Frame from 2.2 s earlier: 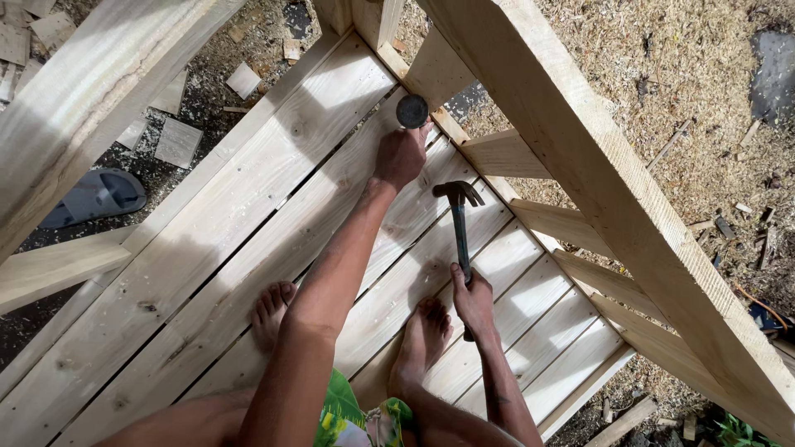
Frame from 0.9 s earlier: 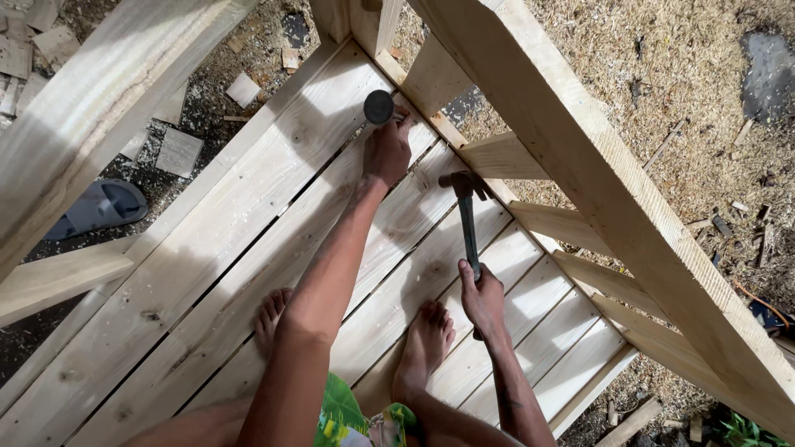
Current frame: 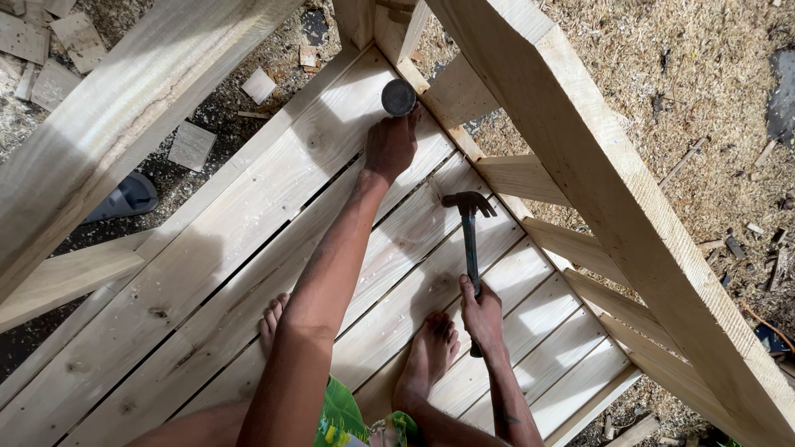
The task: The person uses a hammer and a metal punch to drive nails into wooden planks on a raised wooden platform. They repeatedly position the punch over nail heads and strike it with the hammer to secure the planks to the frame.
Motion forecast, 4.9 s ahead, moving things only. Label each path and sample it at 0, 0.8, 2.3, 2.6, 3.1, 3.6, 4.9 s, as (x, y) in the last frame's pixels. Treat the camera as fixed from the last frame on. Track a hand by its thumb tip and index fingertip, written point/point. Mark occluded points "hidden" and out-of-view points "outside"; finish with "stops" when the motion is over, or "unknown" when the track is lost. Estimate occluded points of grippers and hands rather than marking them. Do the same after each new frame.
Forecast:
claw hammer with blue-green handle: (470, 242) (527, 166) (468, 200) (525, 262) (479, 195) (476, 201) (453, 247)
metal punch with round flat head: (400, 102) (421, 121) (403, 124) (413, 137) (363, 105) (391, 112) (370, 94)
left hand: (416, 117)/(412, 118) (413, 138)/(414, 133) (413, 136)/(409, 145) (409, 146)/(408, 152) (389, 113)/(389, 115) (407, 122)/(405, 129) (352, 125)/(324, 128)
right hand: (462, 275)/(464, 296) (478, 243)/(484, 255) (459, 250)/(465, 267) (465, 271)/(464, 272) (466, 251)/(471, 270) (462, 251)/(465, 271) (461, 284)/(469, 290)

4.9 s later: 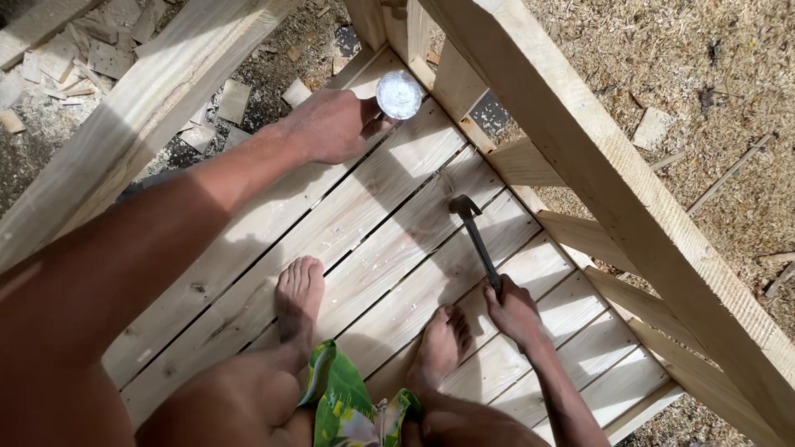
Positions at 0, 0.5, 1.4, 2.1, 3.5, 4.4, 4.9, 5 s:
claw hammer with blue-green handle: (479, 246) (462, 248) (423, 197) (398, 122) (395, 140) (426, 135) (415, 148) (410, 165)
metal punch with round flat head: (394, 101) (358, 69) (385, 80) (389, 86) (390, 114) (380, 81) (378, 73) (373, 86)
left hand: (378, 128)/(356, 132) (380, 84)/(384, 84) (384, 99)/(381, 104) (385, 99)/(380, 110) (375, 113)/(386, 100) (379, 97)/(375, 101) (377, 100)/(375, 106) (379, 91)/(378, 95)
right hand: (486, 282)/(496, 289) (470, 288)/(488, 303) (407, 241)/(417, 259) (388, 172)/(397, 191) (388, 180)/(397, 198) (393, 199)/(397, 213) (401, 200)/(408, 224) (402, 201)/(408, 224)

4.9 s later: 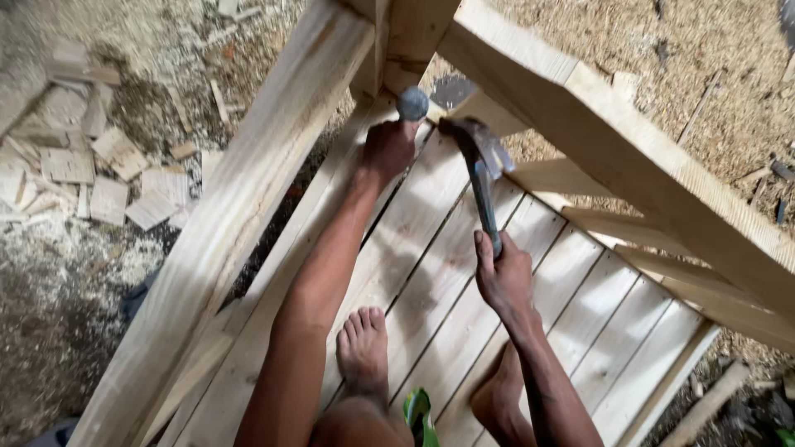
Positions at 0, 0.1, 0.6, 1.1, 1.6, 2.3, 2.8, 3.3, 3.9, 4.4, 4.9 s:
claw hammer with blue-green handle: (482, 186) (479, 204) (531, 192) (491, 201) (464, 231) (459, 205) (451, 179) (527, 192) (482, 177) (465, 185) (461, 177)
metal punch with round flat head: (411, 107) (408, 122) (421, 118) (398, 130) (372, 114) (380, 123) (400, 121) (404, 123) (363, 98) (371, 107) (380, 111)
left hand: (415, 135)/(411, 140) (417, 126)/(413, 129) (418, 138)/(412, 142) (415, 135)/(414, 130) (390, 115)/(386, 120) (391, 125)/(382, 126) (394, 132)/(392, 124) (393, 137)/(392, 107) (383, 124)/(379, 115) (393, 109)/(386, 111) (392, 113)/(393, 116)
right hand: (481, 244)/(487, 263) (481, 244)/(486, 262) (502, 265)/(498, 268) (487, 249)/(489, 267) (467, 262)/(473, 281) (462, 244)/(468, 265) (450, 227)/(456, 234) (460, 235)/(460, 247) (474, 234)/(477, 255) (462, 228)/(466, 246) (459, 222)/(461, 240)

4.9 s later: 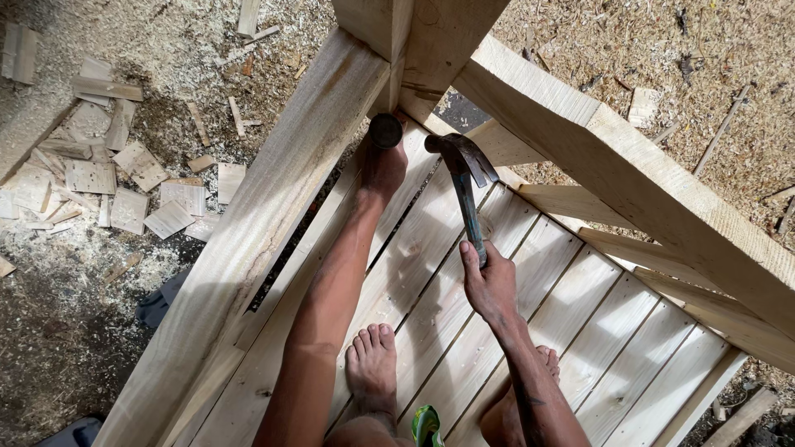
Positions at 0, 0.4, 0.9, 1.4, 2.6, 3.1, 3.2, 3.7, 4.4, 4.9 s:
claw hammer with blue-green handle: (467, 199) (460, 187) (465, 194) (463, 196) (513, 231) (484, 211) (485, 216) (480, 217) (482, 205) (486, 221)
metal punch with round flat head: (386, 130) (391, 131) (409, 134) (395, 122) (411, 142) (367, 143) (367, 145) (381, 129) (398, 141) (413, 120)
left hand: (398, 132)/(399, 135) (398, 136)/(401, 132) (404, 140)/(406, 136) (399, 138)/(399, 139) (403, 149)/(404, 139) (387, 138)/(386, 145) (386, 143)/(384, 142) (401, 128)/(391, 137) (403, 142)/(398, 128) (406, 151)/(401, 136)
right hand: (464, 245)/(466, 261) (455, 240)/(463, 259) (459, 255)/(460, 268) (461, 262)/(468, 274) (469, 262)/(468, 263) (479, 261)/(483, 277) (480, 261)/(483, 279) (478, 261)/(482, 275) (481, 263)/(486, 278) (493, 281)/(502, 292)

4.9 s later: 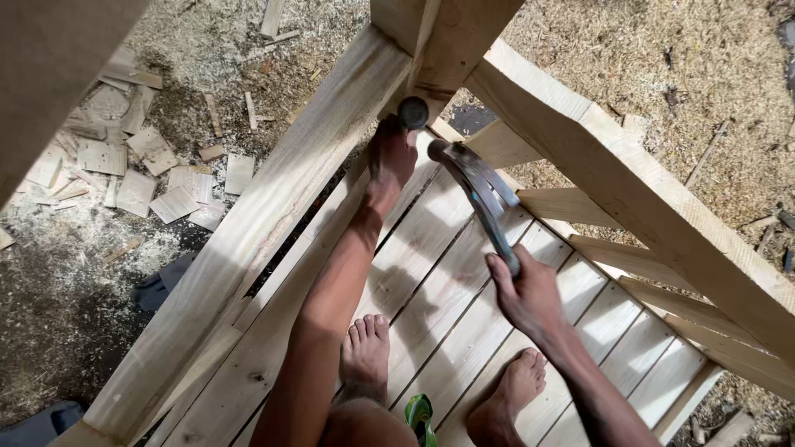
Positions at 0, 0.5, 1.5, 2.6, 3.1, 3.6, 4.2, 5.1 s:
claw hammer with blue-green handle: (484, 211) (488, 293) (353, 251) (342, 238) (342, 241) (288, 264) (272, 279) (324, 272)
metal punch with round flat head: (411, 117) (280, 236) outside (227, 251) (248, 229) (246, 232) (273, 230) (242, 233)
left hand: (405, 146)/(399, 132) (283, 234)/(292, 230) outside (249, 244)/(244, 245) (262, 236)/(265, 237) (260, 242)/(263, 237) (264, 243)/(268, 238) (256, 245)/(259, 237)
right hand: (492, 269)/(501, 281) (512, 327)/(534, 338) (354, 278)/(371, 279) (349, 266)/(367, 271) (345, 268)/(366, 279) (303, 312)/(323, 316) (295, 334)/(321, 338) (332, 312)/(355, 323)

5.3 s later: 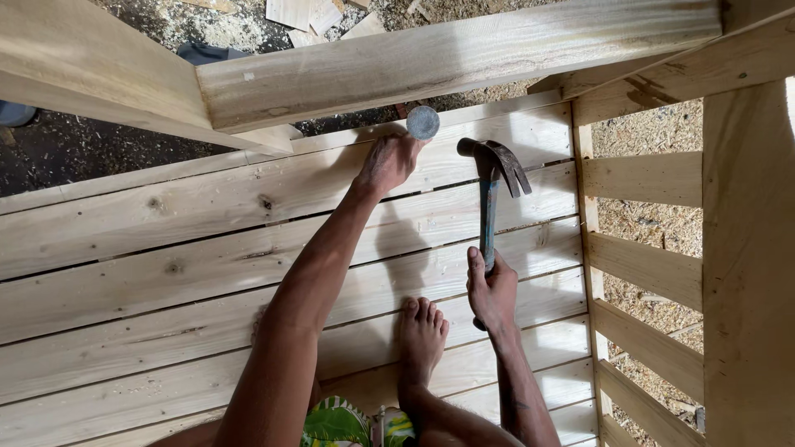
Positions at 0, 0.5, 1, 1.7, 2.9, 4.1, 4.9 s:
claw hammer with blue-green handle: (488, 211) (469, 193) (677, 362) (501, 228) (513, 237) (469, 267) (500, 224)
metal punch with round flat head: (421, 124) (423, 132) (438, 145) (413, 127) (386, 141) (412, 156) (429, 159)
left hand: (422, 141)/(418, 145) (421, 149)/(419, 147) (421, 152)/(428, 141) (417, 143)/(413, 139) (410, 160)/(400, 156) (426, 172)/(425, 171) (426, 174)/(422, 177)
right hand: (471, 250)/(472, 272) (458, 241)/(460, 259) (581, 322)/(556, 316) (481, 262)/(476, 282) (491, 273)/(488, 294) (461, 291)/(465, 315) (478, 279)/(483, 297)

